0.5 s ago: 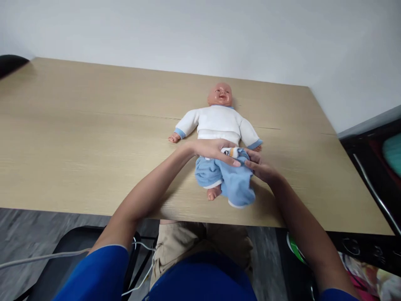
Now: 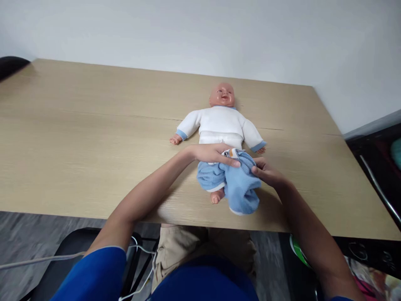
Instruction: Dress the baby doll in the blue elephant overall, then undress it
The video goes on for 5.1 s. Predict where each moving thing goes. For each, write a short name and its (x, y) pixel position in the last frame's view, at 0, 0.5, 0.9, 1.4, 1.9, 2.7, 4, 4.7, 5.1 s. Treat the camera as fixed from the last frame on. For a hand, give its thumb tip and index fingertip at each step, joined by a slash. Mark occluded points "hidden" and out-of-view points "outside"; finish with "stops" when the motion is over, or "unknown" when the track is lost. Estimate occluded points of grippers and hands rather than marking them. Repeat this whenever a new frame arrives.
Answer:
blue elephant overall: (231, 177) (232, 176) (233, 177) (235, 173) (234, 170) (231, 188) (226, 187) (226, 178) (219, 171)
left hand: (241, 171)/(241, 170) (232, 178)/(230, 176) (231, 184)/(230, 180) (236, 177)/(240, 172) (233, 179)/(240, 173) (230, 186)/(235, 175) (224, 188)/(233, 167) (222, 188)/(225, 173) (208, 169)/(203, 164)
right hand: (251, 172)/(247, 177) (256, 168)/(242, 170) (250, 177)/(245, 175) (255, 184)/(238, 170) (255, 180)/(236, 166) (242, 201)/(247, 198) (229, 194)/(239, 190) (238, 189)/(242, 184) (243, 169)/(243, 166)

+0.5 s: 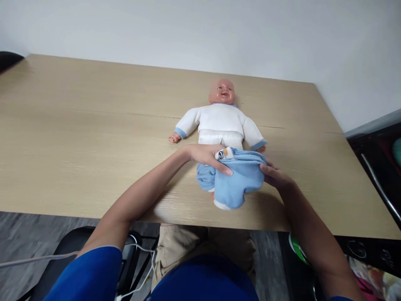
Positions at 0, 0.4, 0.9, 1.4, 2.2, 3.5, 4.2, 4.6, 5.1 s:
blue elephant overall: (232, 175) (233, 176) (235, 172) (234, 168) (231, 187) (226, 186) (226, 177) (219, 170) (218, 169)
left hand: (232, 177)/(231, 175) (231, 184)/(230, 179) (237, 176)/(241, 171) (233, 178)/(240, 172) (230, 185)/(236, 173) (224, 187)/(233, 165) (222, 187)/(225, 172) (208, 167)/(203, 162) (204, 166)/(201, 163)
right hand: (256, 167)/(243, 169) (251, 176)/(245, 174) (256, 183)/(239, 169) (256, 179)/(236, 164) (242, 200)/(247, 197) (229, 193)/(239, 189) (238, 189)/(242, 183) (243, 168)/(243, 165) (238, 153)/(239, 154)

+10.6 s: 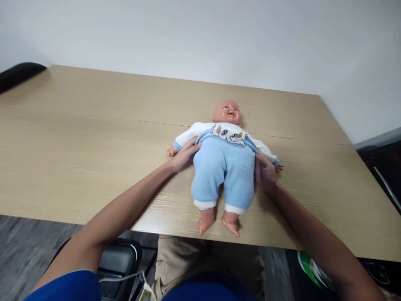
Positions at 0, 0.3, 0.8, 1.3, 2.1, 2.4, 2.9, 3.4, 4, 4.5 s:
left hand: (204, 144)/(207, 143) (202, 141)/(208, 141) (205, 145)/(206, 143) (214, 144)/(207, 143) (205, 140)/(203, 144) (205, 138)/(205, 141) (206, 140)/(203, 145) (202, 137)/(197, 141) (202, 137)/(201, 140) (197, 137)/(197, 138)
right hand: (253, 153)/(247, 148) (253, 152)/(248, 148) (251, 153)/(246, 149) (246, 147)/(250, 151) (253, 148)/(244, 150) (253, 145)/(249, 153) (254, 145)/(253, 155) (253, 139)/(253, 144) (246, 132)/(252, 124) unknown

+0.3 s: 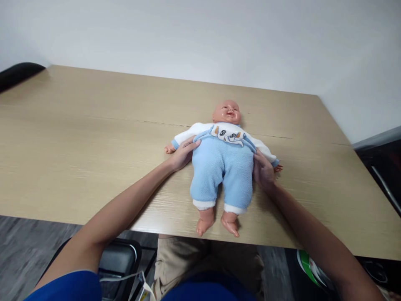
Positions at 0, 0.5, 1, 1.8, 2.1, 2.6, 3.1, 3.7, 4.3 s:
left hand: (202, 141)/(207, 141) (204, 145)/(205, 143) (213, 144)/(207, 143) (205, 140)/(203, 144) (205, 139)/(204, 141) (206, 141)/(202, 145) (201, 137)/(196, 141) (201, 137)/(200, 140) (197, 137)/(196, 138)
right hand: (252, 152)/(247, 148) (250, 153)/(245, 149) (245, 147)/(249, 151) (252, 148)/(243, 150) (252, 145)/(249, 153) (253, 145)/(252, 154) (252, 139)/(252, 144) (245, 132)/(250, 124) unknown

